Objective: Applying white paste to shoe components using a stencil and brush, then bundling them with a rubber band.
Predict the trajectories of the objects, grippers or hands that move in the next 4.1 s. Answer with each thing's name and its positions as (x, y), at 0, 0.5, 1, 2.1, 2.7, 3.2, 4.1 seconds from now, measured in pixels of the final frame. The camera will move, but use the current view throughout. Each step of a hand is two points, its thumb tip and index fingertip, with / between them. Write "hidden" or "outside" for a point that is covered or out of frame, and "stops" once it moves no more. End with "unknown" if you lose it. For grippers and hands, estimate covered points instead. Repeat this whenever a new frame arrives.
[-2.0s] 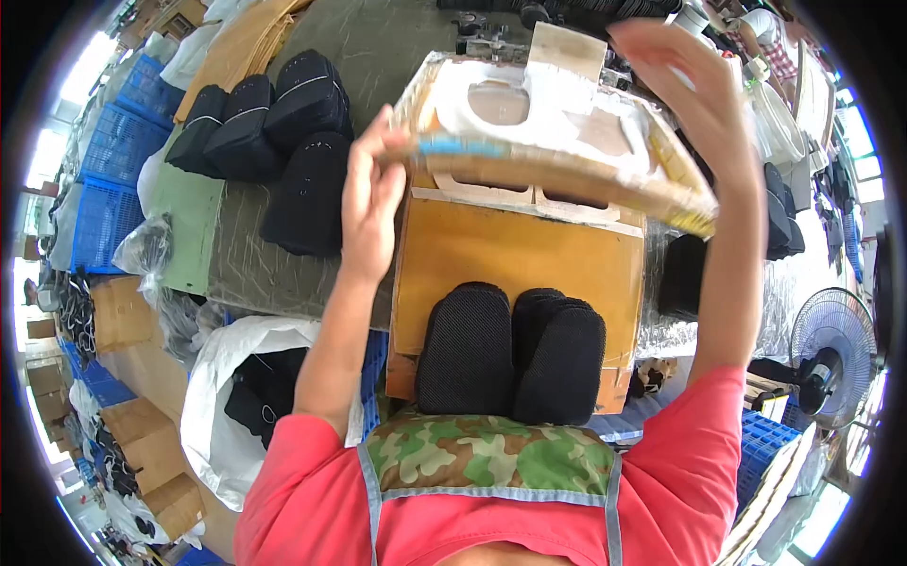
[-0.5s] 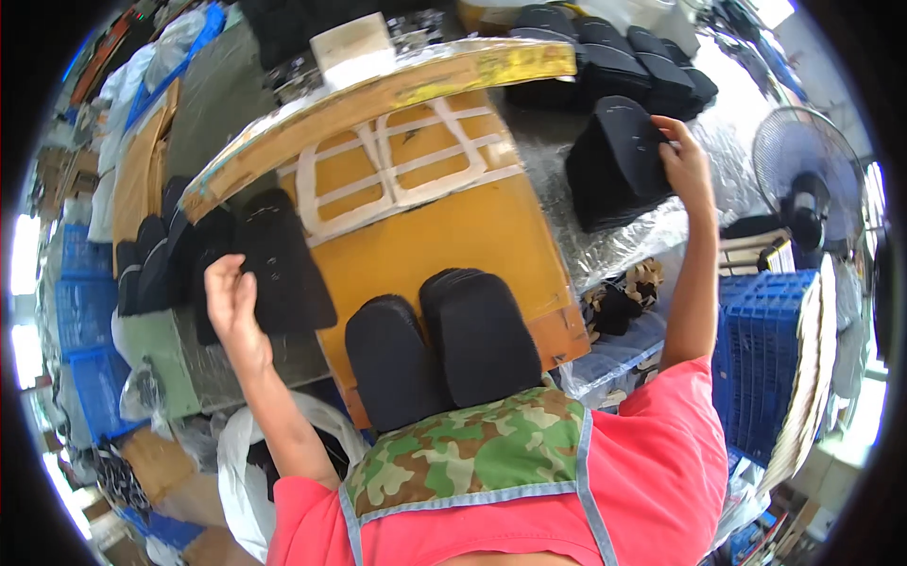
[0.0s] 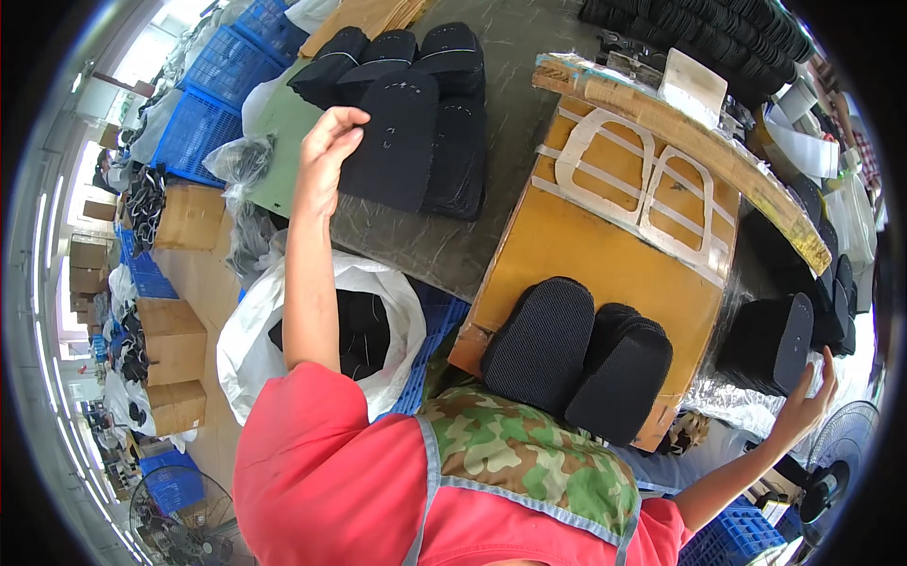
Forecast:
black fabric shoe piece: (391, 141) (448, 161) (428, 151) stops
black fabric shoe piece: (624, 385) (624, 385) (641, 373) (666, 200) stops
black fabric shoe piece: (539, 344) (539, 344) (539, 344) (546, 340) (586, 208) (609, 167) (609, 168)
left hand: (360, 132)/(363, 119) (408, 138)/(419, 127) (522, 294)/(545, 274) (536, 297)/(560, 292) (557, 182)/(576, 146) (615, 157)/(616, 126) (621, 170)/(628, 136)
right hand: (808, 365)/(822, 347) (640, 380)/(665, 332) (678, 337)/(685, 321) (653, 191)/(680, 163) (638, 212)/(681, 168) (643, 203)/(681, 167) (653, 207)/(684, 168)

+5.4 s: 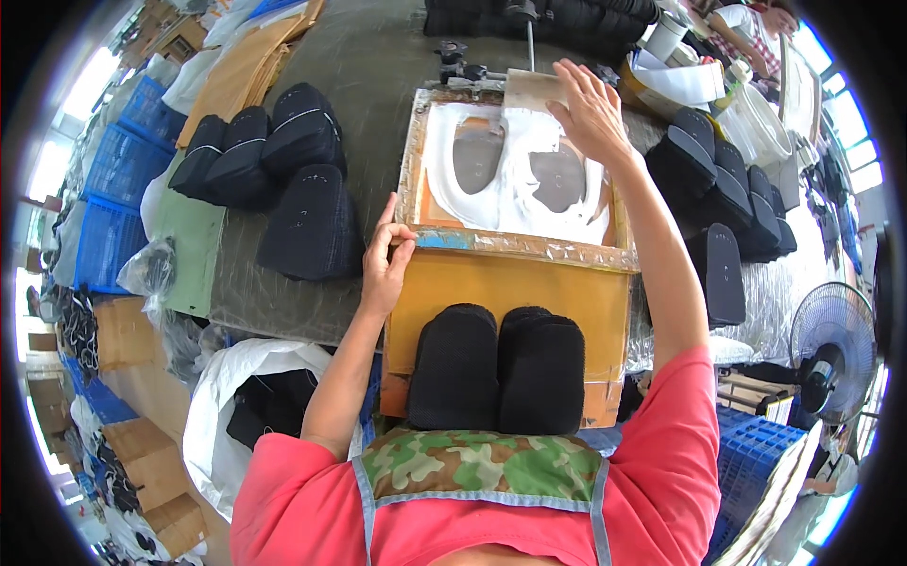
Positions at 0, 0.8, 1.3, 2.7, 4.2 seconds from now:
wooden-framed stencil screen: (517, 173) (493, 171) (489, 171) (538, 124) (538, 124)
flat wooden squeegee: (536, 99) (528, 199) (465, 160) (516, 68) (516, 68)
left hand: (407, 240)/(409, 236) (400, 244)/(404, 244) (404, 242)/(407, 241) (441, 187)/(447, 165) (519, 187)/(526, 150)
right hand: (559, 103)/(558, 73) (550, 200)/(547, 190) (496, 159)/(483, 148) (573, 176)/(582, 162) (582, 170)/(593, 151)

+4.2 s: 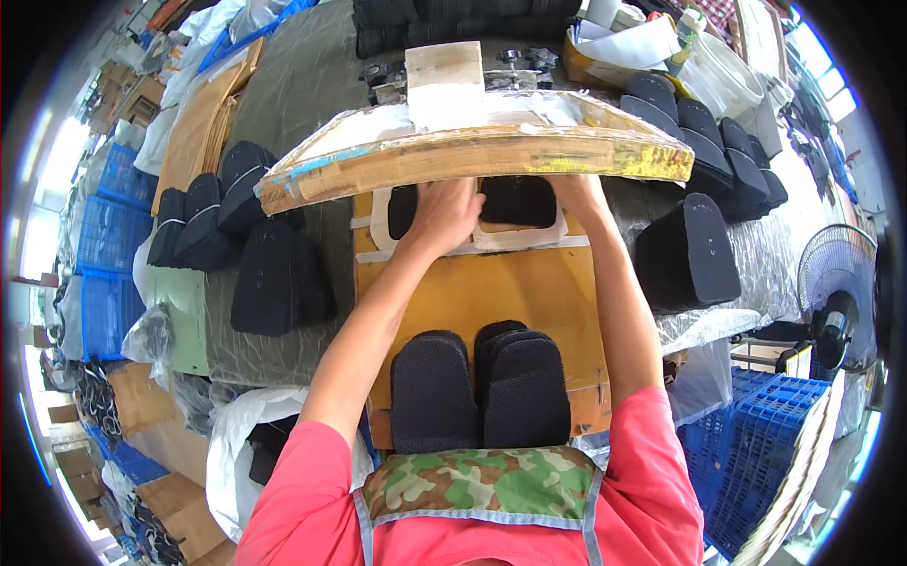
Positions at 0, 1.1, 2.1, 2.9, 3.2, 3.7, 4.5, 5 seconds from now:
black fabric shoe piece: (519, 198) (593, 280) (697, 225) (702, 239) stops
black fabric shoe piece: (414, 211) (416, 190) (421, 189) (245, 277) (267, 287) (255, 286) stops
black fabric shoe piece: (526, 391) (526, 391) (526, 391) (526, 391) (522, 392) (525, 190) (499, 197) (495, 196)
left hand: (469, 198)/(467, 158) (382, 199)/(377, 185) (392, 196)/(381, 186) (226, 283)/(225, 273) (241, 283)/(240, 274) (234, 305)/(225, 284) (412, 382)/(421, 365) (399, 360)/(409, 343)
right hand: (534, 164)/(542, 141) (631, 285)/(625, 275) (678, 259)/(716, 215) (539, 386)/(527, 330) (547, 379)/(541, 349) (545, 153)/(543, 132) (482, 194)/(493, 150) (474, 194)/(475, 157)

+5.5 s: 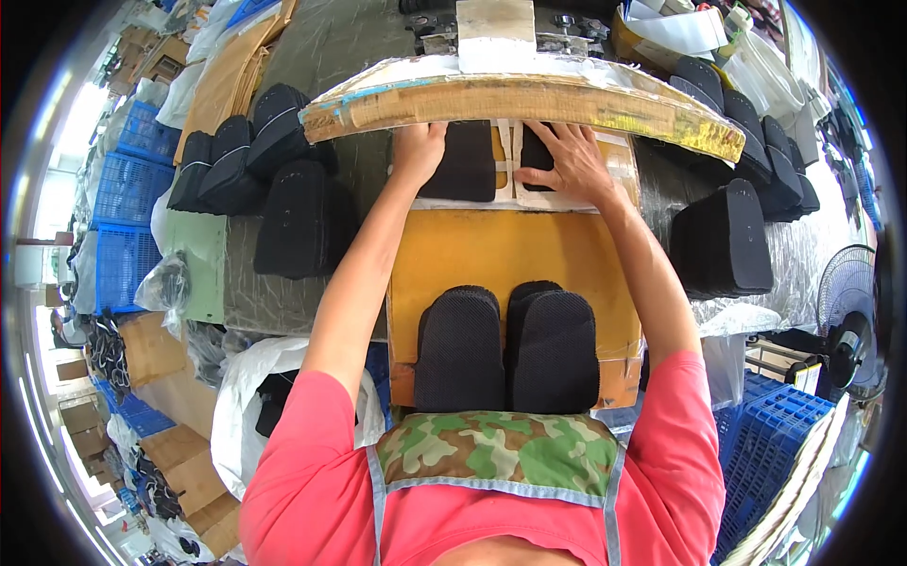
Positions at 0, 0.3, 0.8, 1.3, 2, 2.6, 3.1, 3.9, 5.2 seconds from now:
wooden-framed stencil screen: (522, 92) (522, 92) (522, 92) (522, 92) (497, 119) (500, 139) (504, 142) (476, 146) (531, 92)
flat wooden squeegee: (496, 34) (496, 34) (496, 34) (496, 34) (496, 34) (501, 72) (562, 91) (512, 127) (522, 37)
black fabric shoe piece: (547, 156) (555, 161) (554, 159) (558, 159) (564, 178) hidden hidden hidden (611, 191)
black fabric shoe piece: (459, 161) (486, 158) (484, 157) (487, 156) (467, 176) hidden hidden hidden (466, 156)
left hand: (448, 118)/(447, 109) (491, 142)/(479, 108) (491, 149)/(480, 113) (482, 135)/(482, 111) (329, 172)/(359, 135) (410, 223)/(416, 226) (411, 220)/(418, 224) (406, 226)/(412, 229) (442, 143)/(438, 130)
right hand: (521, 171)/(539, 117) (529, 166)/(546, 118) (537, 152)/(552, 116) (543, 157)/(560, 120) (578, 229)/(579, 201) (523, 73)/(510, 53) (580, 100)/(572, 86) (543, 125)/(528, 109) (645, 185)/(649, 166)

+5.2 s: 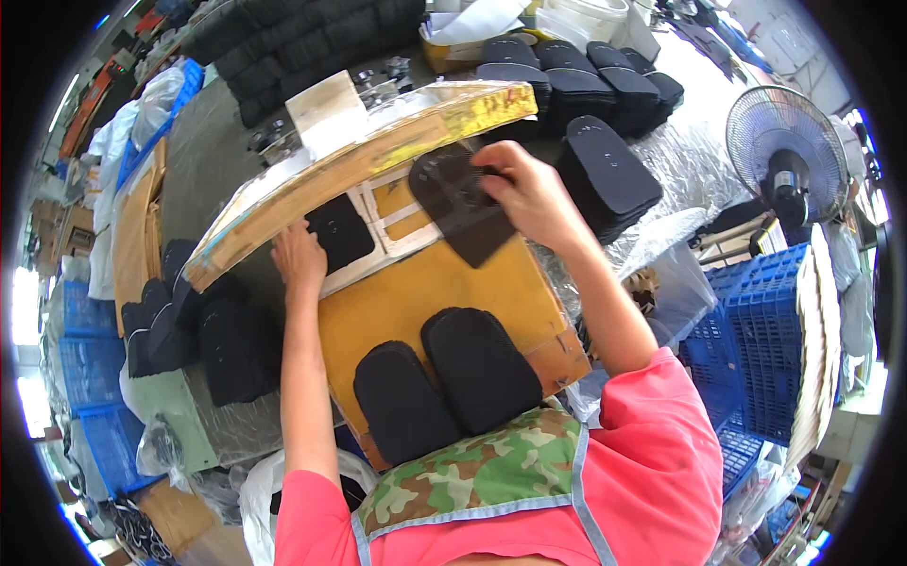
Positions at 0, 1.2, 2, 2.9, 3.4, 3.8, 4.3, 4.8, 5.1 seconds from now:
wooden-framed stencil screen: (357, 158) (357, 158) (357, 158) (357, 158) (357, 158) (357, 158) (357, 158) (357, 158) (331, 184)
black fabric shoe piece: (462, 202) (617, 165) stops
black fabric shoe piece: (339, 233) (232, 348) (221, 350) stops
black fabric shoe piece: (482, 368) (482, 368) (472, 318) (405, 201) (404, 198) (396, 203) (402, 201) (399, 202) (355, 244)
black fabric shoe piece: (405, 400) (405, 400) (405, 400) (398, 403) (325, 303) (339, 231) (341, 231) (297, 268) (297, 268)
left hand: (314, 232)/(307, 221) (200, 348)/(197, 335) (381, 397)/(364, 358) (386, 396)/(387, 387) (306, 278)/(301, 258) (352, 211)/(330, 187) (351, 217)/(337, 192) (261, 250)/(251, 227) (208, 293)/(216, 250)
right hand: (489, 179)/(485, 160) (552, 296)/(532, 238) (488, 285)/(475, 261) (392, 201)/(392, 155) (390, 216)/(384, 167) (391, 227)/(384, 164) (397, 195)/(398, 159) (416, 182)/(413, 164) (446, 247)/(432, 230)

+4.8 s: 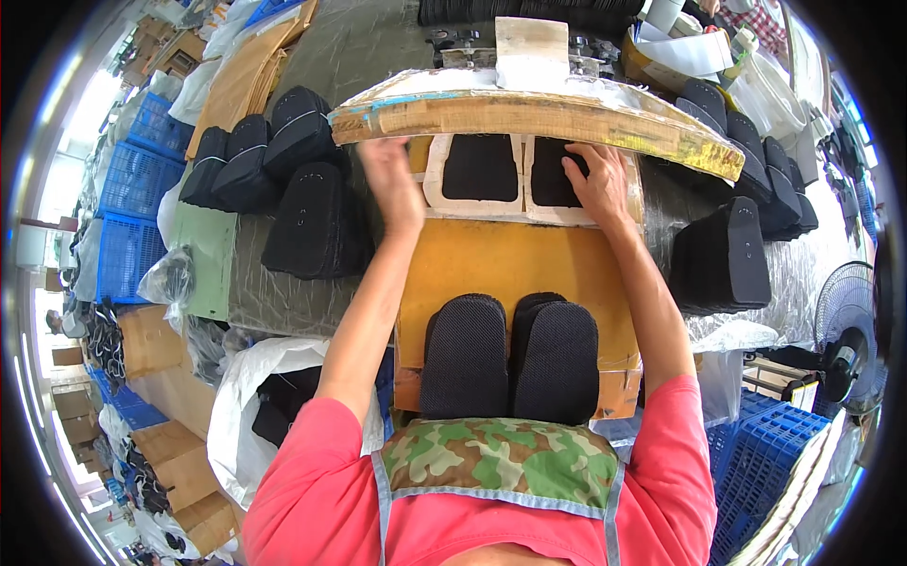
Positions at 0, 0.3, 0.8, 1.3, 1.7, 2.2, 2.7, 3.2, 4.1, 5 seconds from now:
wooden-framed stencil screen: (536, 109) (527, 124) (515, 152) (500, 154) (491, 153) (492, 153) (489, 157) (504, 139) (540, 105) (540, 105)
flat wooden squeegee: (531, 52) (531, 52) (528, 76) (560, 110) (571, 170) (480, 121) (532, 134) (537, 57) stops
black fabric shoe piece: (558, 173) (548, 194) (548, 194) (548, 194) (548, 194) (548, 194) (548, 194) (548, 194) (630, 237) (749, 253)
black fabric shoe piece: (479, 168) (479, 168) (479, 168) (479, 168) (479, 168) (479, 168) (479, 168) (479, 168) (472, 168) (237, 253)
left hand: (397, 144)/(394, 118) (334, 157)/(359, 120) (419, 228)/(421, 226) (417, 229)/(419, 228) (415, 232)/(418, 230) (418, 229)/(420, 228) (416, 231)/(419, 229) (362, 173)/(378, 152) (444, 160)/(439, 142) (234, 242)/(230, 222)
right hand: (566, 162)/(571, 144) (584, 237)/(579, 215) (548, 76)/(538, 49) (585, 114)/(572, 99) (594, 166)/(589, 157) (507, 126)/(500, 117) (555, 130)/(540, 114) (695, 144)/(665, 108) (668, 223)/(674, 199) (733, 260)/(744, 229)

